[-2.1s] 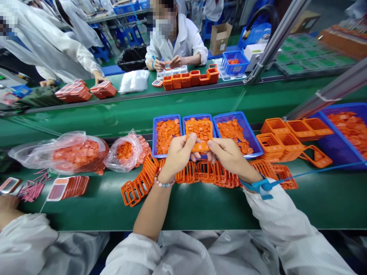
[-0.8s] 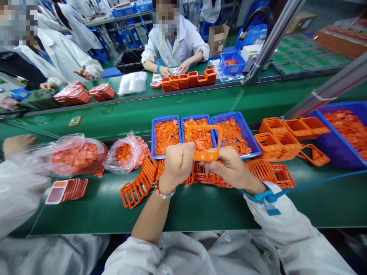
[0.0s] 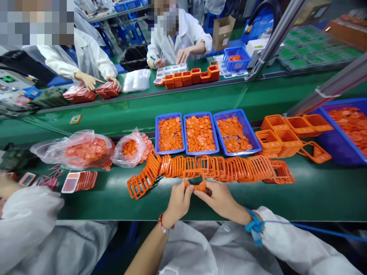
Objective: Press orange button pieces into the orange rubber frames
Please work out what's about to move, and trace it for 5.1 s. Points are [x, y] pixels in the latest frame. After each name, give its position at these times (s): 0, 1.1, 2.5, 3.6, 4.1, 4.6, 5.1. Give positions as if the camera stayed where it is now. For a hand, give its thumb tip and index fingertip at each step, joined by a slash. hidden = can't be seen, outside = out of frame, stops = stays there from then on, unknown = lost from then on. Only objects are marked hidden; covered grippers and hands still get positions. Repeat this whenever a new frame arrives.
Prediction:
orange rubber frame: [195, 184] [200, 195] stops
orange rubber frame: hidden [135, 189] [181, 140] [179, 123] [184, 126] stops
left hand: [192, 184]/[190, 194] [137, 197]/[128, 180] [182, 144]/[179, 147] [182, 126]/[178, 130] [185, 128]/[182, 131] stops
right hand: [194, 190]/[205, 198] [206, 203]/[218, 209] [213, 136]/[210, 138] [202, 133]/[199, 134] [200, 141]/[201, 140] [201, 138]/[200, 139] [201, 137]/[200, 137]

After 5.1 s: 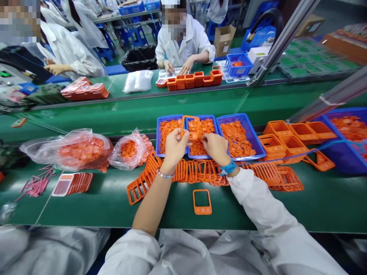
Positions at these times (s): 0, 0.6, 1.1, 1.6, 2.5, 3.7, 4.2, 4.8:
orange rubber frame: [190, 129] [196, 131] [192, 128] [212, 127] [210, 129] [206, 131] [205, 132] [203, 133]
left hand: [192, 131]/[188, 134] [195, 133]/[194, 134] [194, 133]/[191, 132] [192, 133]/[195, 132] [179, 138]/[180, 139] [194, 137]/[192, 133] [195, 141]/[201, 139] [197, 141]/[196, 141]
right hand: [204, 140]/[202, 140] [201, 139]/[197, 137] [201, 140]/[192, 136] [203, 132]/[205, 133] [203, 133]/[207, 134] [200, 135]/[203, 137] [202, 134]/[202, 138] [202, 134]/[202, 140]

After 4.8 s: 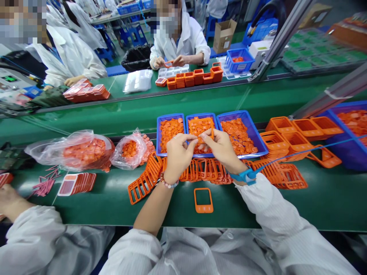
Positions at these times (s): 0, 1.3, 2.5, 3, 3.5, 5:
orange rubber frame: [202, 131] [203, 129] [218, 187] [205, 203] hidden [206, 200]
left hand: [196, 140]/[196, 140] [196, 136]/[193, 151] [203, 233]/[213, 187] unknown
right hand: [200, 133]/[201, 139] [199, 144]/[202, 155] [212, 198]/[199, 188] [209, 215]/[197, 204] [210, 210]/[194, 200] [232, 142]/[230, 139]

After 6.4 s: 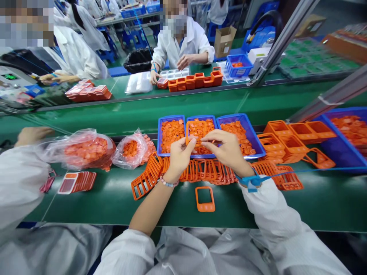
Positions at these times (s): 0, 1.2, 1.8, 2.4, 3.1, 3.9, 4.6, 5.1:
orange rubber frame: [195, 134] [187, 131] [190, 133] [206, 132] [231, 124] [206, 131] [209, 134] [210, 137]
left hand: [199, 139]/[198, 139] [193, 138]/[190, 136] [192, 139]/[193, 138] [187, 137]/[189, 130] [179, 140]/[180, 138] [202, 140]/[200, 139] [205, 143]/[194, 137] [208, 145]/[198, 145]
right hand: [202, 142]/[199, 143] [203, 139]/[200, 139] [196, 146]/[187, 144] [204, 136]/[202, 136] [225, 127]/[226, 129] [205, 134]/[205, 137] [206, 141]/[206, 143] [208, 142]/[206, 146]

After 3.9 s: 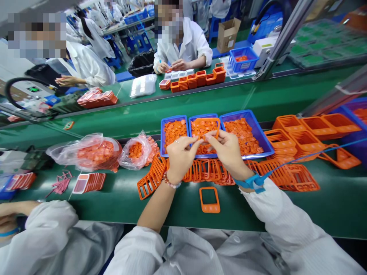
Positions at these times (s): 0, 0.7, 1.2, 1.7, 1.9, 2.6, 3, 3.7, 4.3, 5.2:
orange rubber frame: [206, 131] [208, 134] [209, 137] [207, 137] [205, 138] [206, 136] [206, 141] [207, 143] [207, 148] [206, 200]
left hand: [202, 141]/[200, 139] [205, 143]/[193, 137] [207, 146]/[198, 145] [201, 142]/[199, 158] [201, 143]/[196, 162] [199, 142]/[192, 161] [190, 146]/[191, 173] [190, 152]/[191, 176] [204, 152]/[192, 172] [117, 176]/[120, 198]
right hand: [205, 135]/[206, 137] [205, 142]/[205, 143] [207, 143]/[206, 147] [208, 141]/[209, 150] [208, 142]/[208, 151] [214, 140]/[203, 154] [219, 141]/[199, 162] [224, 145]/[196, 159] [210, 160]/[205, 137] [212, 210]/[201, 202]

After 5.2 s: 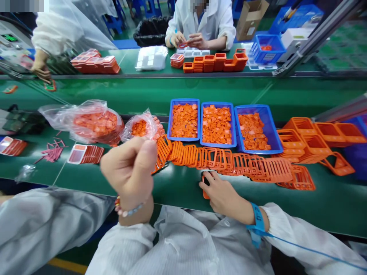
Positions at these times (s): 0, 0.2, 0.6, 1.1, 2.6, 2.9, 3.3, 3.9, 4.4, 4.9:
orange rubber frame: hidden hidden [143, 170] [147, 166] [215, 117] [218, 118] [207, 111] [203, 108] [205, 109] [213, 114]
left hand: [143, 143]/[140, 170] [149, 158]/[143, 159] [146, 178]/[146, 154] [152, 158]/[155, 147] [220, 118]/[219, 124] [223, 122]/[222, 127] [218, 121]/[210, 121] [215, 116]/[198, 101] [219, 119]/[205, 104] [223, 127]/[214, 115]
right hand: [212, 195]/[203, 187] [213, 197]/[202, 187] [219, 179]/[211, 164] [249, 131]/[244, 128] [218, 128]/[217, 129] [221, 129]/[221, 131] [222, 125]/[219, 125] [227, 135]/[220, 137] [227, 124]/[228, 125] [223, 122]/[235, 120]

